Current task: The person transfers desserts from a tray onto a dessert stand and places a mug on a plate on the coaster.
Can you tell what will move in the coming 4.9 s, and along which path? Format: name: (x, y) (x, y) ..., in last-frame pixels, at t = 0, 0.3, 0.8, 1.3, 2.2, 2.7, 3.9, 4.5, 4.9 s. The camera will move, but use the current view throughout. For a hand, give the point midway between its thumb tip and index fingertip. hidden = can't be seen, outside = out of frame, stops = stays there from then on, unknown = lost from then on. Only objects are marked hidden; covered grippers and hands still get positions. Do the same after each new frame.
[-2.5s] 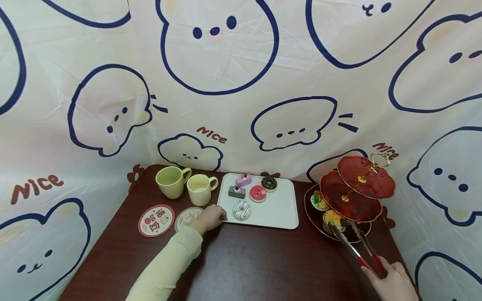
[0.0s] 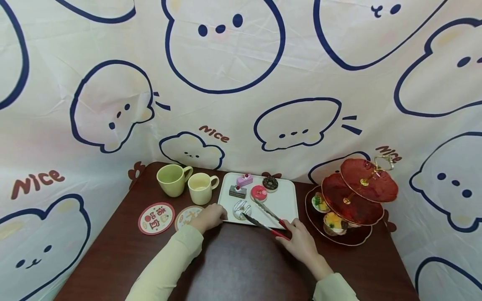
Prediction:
metal tongs with red handles: (269, 221) (265, 220) (262, 220) (263, 220) (267, 218) (274, 216) (315, 207) (346, 208) (357, 211)
white donut with chocolate stripes: (242, 209) (242, 209) (242, 209) (243, 208) (247, 205) (252, 202) (292, 188) (322, 186) (333, 189)
right hand: (274, 230) (272, 229) (269, 228) (268, 226) (272, 224) (280, 223) (323, 217) (352, 218) (364, 222)

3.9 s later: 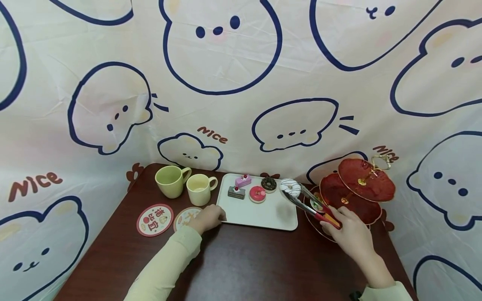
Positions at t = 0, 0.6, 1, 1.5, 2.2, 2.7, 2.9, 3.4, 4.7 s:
metal tongs with red handles: (313, 207) (344, 208) (355, 211) (358, 213) (354, 214) (355, 213) (354, 214) (353, 214) (308, 204)
white donut with chocolate stripes: (290, 188) (320, 186) (331, 189) (335, 193) stops
right hand: (322, 216) (350, 218) (362, 222) (365, 223) (362, 223) (362, 224) (362, 224) (360, 225) (315, 213)

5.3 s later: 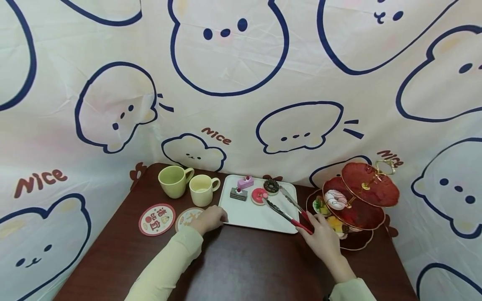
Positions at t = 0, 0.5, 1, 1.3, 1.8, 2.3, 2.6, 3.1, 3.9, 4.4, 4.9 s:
metal tongs with red handles: (291, 211) (280, 211) (277, 212) (275, 211) (274, 211) (277, 213) (282, 214) (290, 216) (311, 216) (331, 222) (352, 227)
pink frosted donut: (260, 196) (260, 196) (260, 196) (259, 195) (259, 196) (259, 197) (262, 198) (267, 199) (288, 196) (305, 196) (325, 199)
right hand: (298, 221) (287, 220) (282, 221) (280, 220) (279, 219) (282, 221) (287, 222) (295, 223) (320, 228) (339, 234) (359, 240)

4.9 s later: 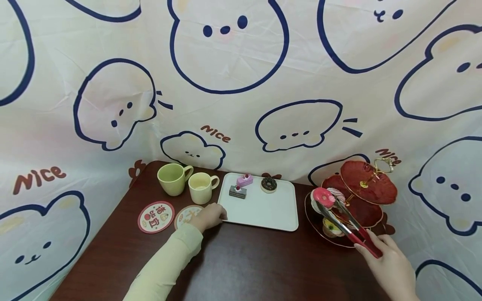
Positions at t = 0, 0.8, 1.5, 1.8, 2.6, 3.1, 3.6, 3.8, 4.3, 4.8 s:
metal tongs with red handles: (350, 225) (374, 236) (388, 239) (395, 236) (383, 222) (379, 219) (380, 220) (381, 220) (384, 222) (395, 228)
pink frosted donut: (323, 197) (346, 204) (362, 208) (370, 206) (364, 202) stops
right hand: (357, 238) (381, 249) (398, 258) (405, 253) (392, 234) (388, 232) (391, 234) (392, 234) (394, 236) (402, 244)

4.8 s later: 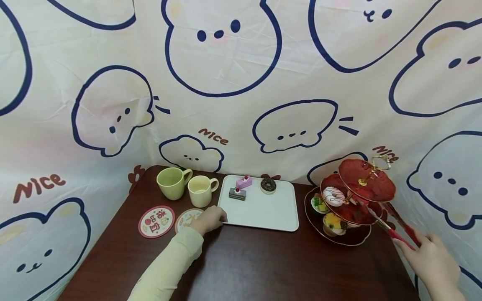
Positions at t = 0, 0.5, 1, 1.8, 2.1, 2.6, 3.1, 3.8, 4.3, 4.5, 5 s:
metal tongs with red handles: (395, 225) (389, 230) (378, 234) (334, 222) (313, 219) (299, 209) (290, 202) (283, 198) stops
right hand: (402, 240) (399, 245) (390, 248) (342, 235) (322, 230) (304, 216) (298, 212) (288, 208) stops

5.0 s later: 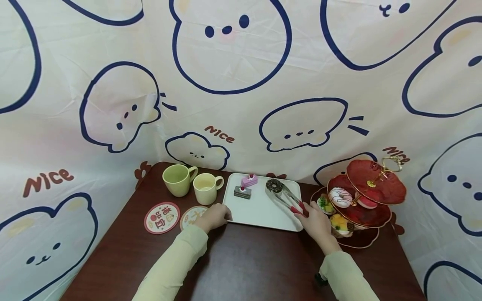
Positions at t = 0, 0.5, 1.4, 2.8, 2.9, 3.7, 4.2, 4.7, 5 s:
metal tongs with red handles: (290, 200) (293, 202) (304, 210) (362, 231) (367, 233) (391, 236) (395, 233) (393, 230) (391, 228)
chocolate donut with sprinkles: (274, 186) (275, 186) (281, 191) (334, 202) (339, 204) (365, 208) (366, 208) (364, 211) (363, 210)
right hand: (294, 209) (300, 212) (312, 220) (372, 242) (376, 244) (404, 252) (411, 253) (405, 245) (403, 244)

